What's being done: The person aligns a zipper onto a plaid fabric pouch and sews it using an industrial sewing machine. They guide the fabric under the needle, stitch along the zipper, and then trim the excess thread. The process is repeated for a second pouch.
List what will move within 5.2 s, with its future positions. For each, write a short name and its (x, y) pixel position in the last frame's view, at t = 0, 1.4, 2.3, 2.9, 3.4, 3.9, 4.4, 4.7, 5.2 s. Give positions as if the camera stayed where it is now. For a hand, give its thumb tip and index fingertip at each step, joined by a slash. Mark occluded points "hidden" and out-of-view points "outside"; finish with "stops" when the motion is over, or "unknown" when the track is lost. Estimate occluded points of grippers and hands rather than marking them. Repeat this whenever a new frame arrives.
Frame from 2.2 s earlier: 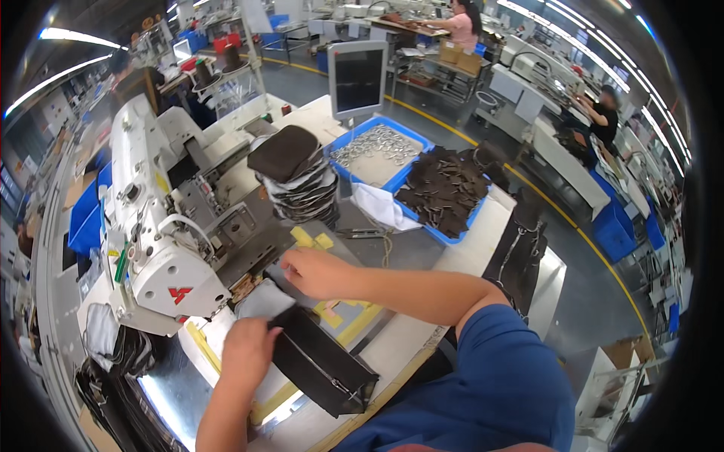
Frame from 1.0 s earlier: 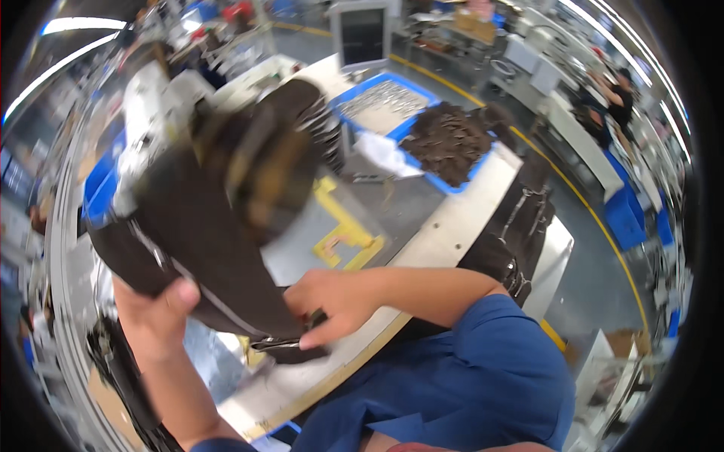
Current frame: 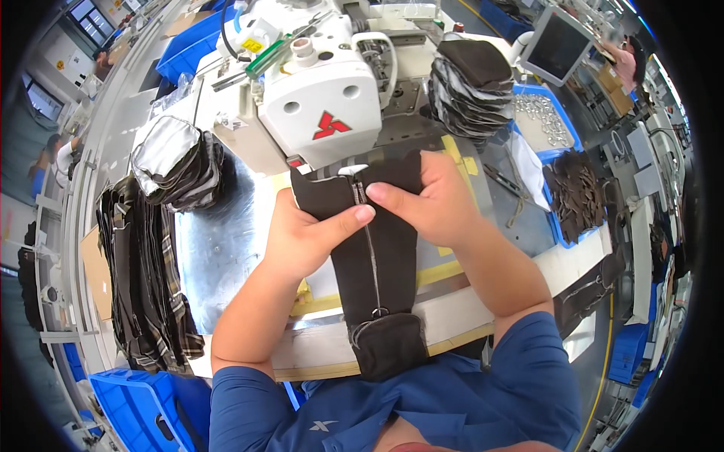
long dark zippered fabric panel with plaid side: (373, 258) (396, 240) (372, 231) (373, 264) (381, 292) (371, 269) (372, 270) (374, 272) (387, 294)
left hand: (370, 208)/(366, 188) (372, 282)/(388, 280) (358, 282)/(368, 290) (360, 297)/(370, 306) (357, 295)/(367, 294) (348, 315)/(341, 288) (343, 302)/(358, 277) (353, 295)/(362, 280) (371, 295)/(368, 269)
right hand: (372, 187)/(365, 176) (387, 263)/(372, 215) (379, 253)/(364, 198) (405, 255)/(398, 245) (407, 279)/(385, 256) (408, 296)/(407, 282) (410, 300)/(402, 285) (410, 299)/(401, 285) (406, 285)/(400, 277)

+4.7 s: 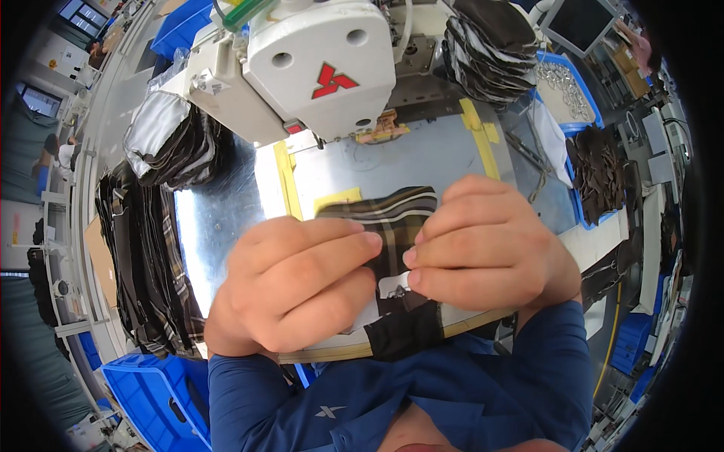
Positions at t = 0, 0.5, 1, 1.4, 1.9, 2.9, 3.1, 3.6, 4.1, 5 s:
long dark zippered fabric panel with plaid side: (390, 258) (405, 283) (396, 269) (396, 276) (394, 253) (410, 241) (410, 243) (410, 242) (410, 247) (407, 236)
left hand: (366, 283)/(377, 268) (386, 283)/(383, 253) (390, 246)/(391, 224) (394, 237)/(404, 217) (388, 176)/(387, 168) (404, 228)/(384, 155) (406, 234)/(386, 159) (407, 238)/(389, 160) (405, 238)/(387, 161) (393, 241)/(378, 163)
right hand: (431, 290)/(422, 274) (427, 273)/(421, 265) (416, 244)/(414, 224) (416, 241)/(410, 224) (402, 179)/(397, 160) (400, 151)/(422, 149) (400, 156)/(421, 156) (402, 201)/(403, 164) (401, 216)/(399, 167) (483, 150)/(487, 133)

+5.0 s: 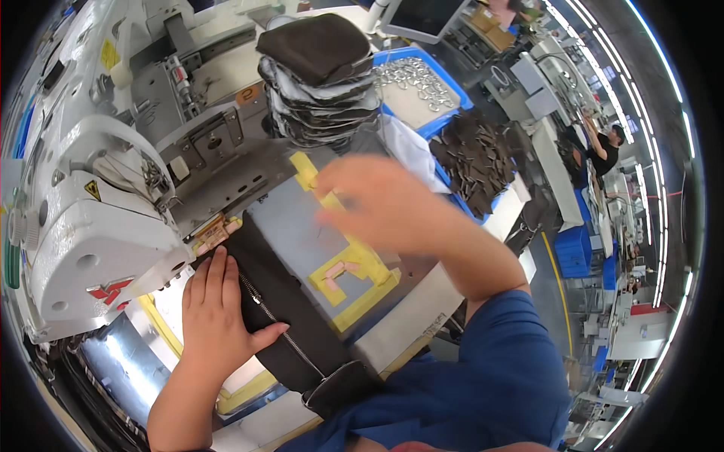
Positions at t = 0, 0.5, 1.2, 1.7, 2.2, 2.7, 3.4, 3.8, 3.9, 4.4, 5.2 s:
long dark zippered fabric panel with plaid side: (288, 322) (287, 319) (294, 337) (295, 339) (292, 337) (291, 330) (277, 339) (272, 342) (273, 341) (274, 340) (284, 325)
small brown fabric tab: hidden (473, 147) (375, 185) (240, 242) (241, 254) hidden hidden hidden hidden hidden hidden
left hand: (279, 329)/(230, 261) (277, 326)/(231, 260) (289, 322)/(253, 275) (291, 324)/(265, 281) (282, 316)/(250, 274) (272, 311)/(236, 263) (256, 313)/(217, 266) (252, 316)/(214, 273) (253, 315)/(214, 271) (254, 316)/(215, 270) (269, 322)/(229, 264)
right hand: (332, 212)/(332, 189) (470, 147)/(477, 144) (253, 241)/(243, 232) (256, 260)/(240, 250) (258, 259)/(245, 250) (256, 264)/(250, 254) (240, 271)/(234, 256) (236, 276)/(225, 262) (237, 273)/(226, 259) (242, 276)/(226, 260) (298, 210)/(293, 201)

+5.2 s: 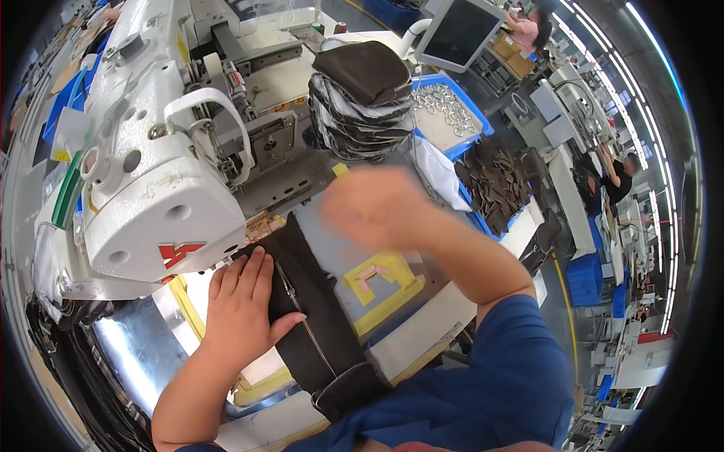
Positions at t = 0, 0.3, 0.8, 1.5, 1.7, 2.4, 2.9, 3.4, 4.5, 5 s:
long dark zippered fabric panel with plaid side: (311, 322) (313, 323) (315, 324) (312, 326) (312, 325) (315, 326) (313, 323) (312, 326) (297, 329) (297, 332)
left hand: (296, 319)/(265, 260) (299, 314)/(267, 258) (303, 318)/(283, 274) (307, 313)/(283, 264) (306, 312)/(277, 261) (306, 313)/(277, 257) (301, 312)/(276, 258) (295, 307)/(273, 256) (271, 297)/(249, 266) (287, 305)/(246, 257)
right hand: (339, 212)/(334, 204) (432, 102)/(432, 97) (445, 115)/(441, 105) (290, 246)/(281, 243) (288, 246)/(278, 242) (283, 237)/(282, 231) (293, 253)/(279, 240) (290, 252)/(278, 238) (279, 258)/(269, 251) (274, 289)/(262, 250)

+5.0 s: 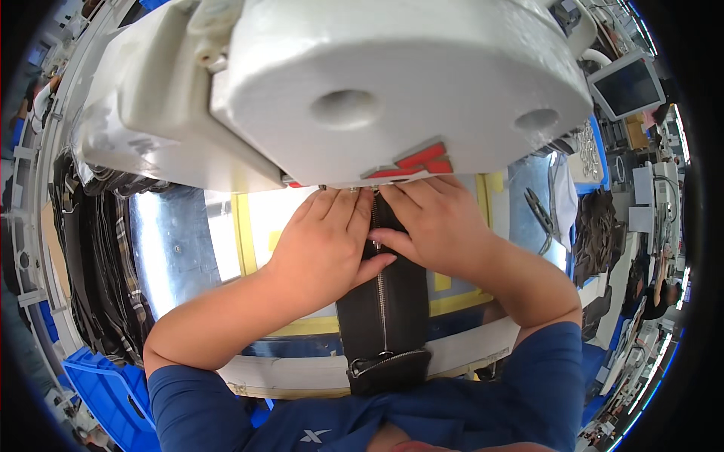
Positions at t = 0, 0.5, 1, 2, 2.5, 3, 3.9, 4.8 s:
left hand: (382, 259)/(365, 189) (390, 278)/(359, 193) (387, 276)/(358, 190) (386, 273)/(357, 190) (386, 271)/(358, 188) (384, 267)/(360, 191) (381, 271)/(358, 191) (380, 283)/(359, 199)
right hand: (379, 237)/(386, 189) (377, 260)/(387, 191) unknown

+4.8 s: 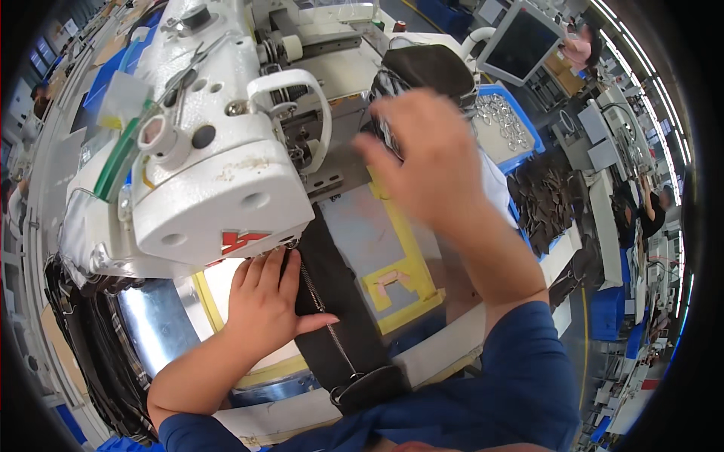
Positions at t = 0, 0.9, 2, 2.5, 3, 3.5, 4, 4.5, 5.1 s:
long dark zippered fabric panel with plaid side: (334, 316) (342, 364) stops
small dark pouch piece with white lining: (432, 70) (333, 313) (320, 296) (314, 307) (313, 316) (309, 319) (314, 316) (313, 320) (316, 323)
left hand: (333, 320)/(291, 255) (309, 300)/(311, 267) (276, 280)/(274, 272) (283, 289)/(281, 285) (287, 294)/(288, 284) (298, 298)/(296, 286) stops
right hand: (370, 138)/(383, 122) (410, 386)/(376, 361) (349, 264)/(339, 258) (326, 282)/(316, 273) (322, 288)/(311, 279) (322, 292)/(321, 286) (321, 288)/(318, 279) stops

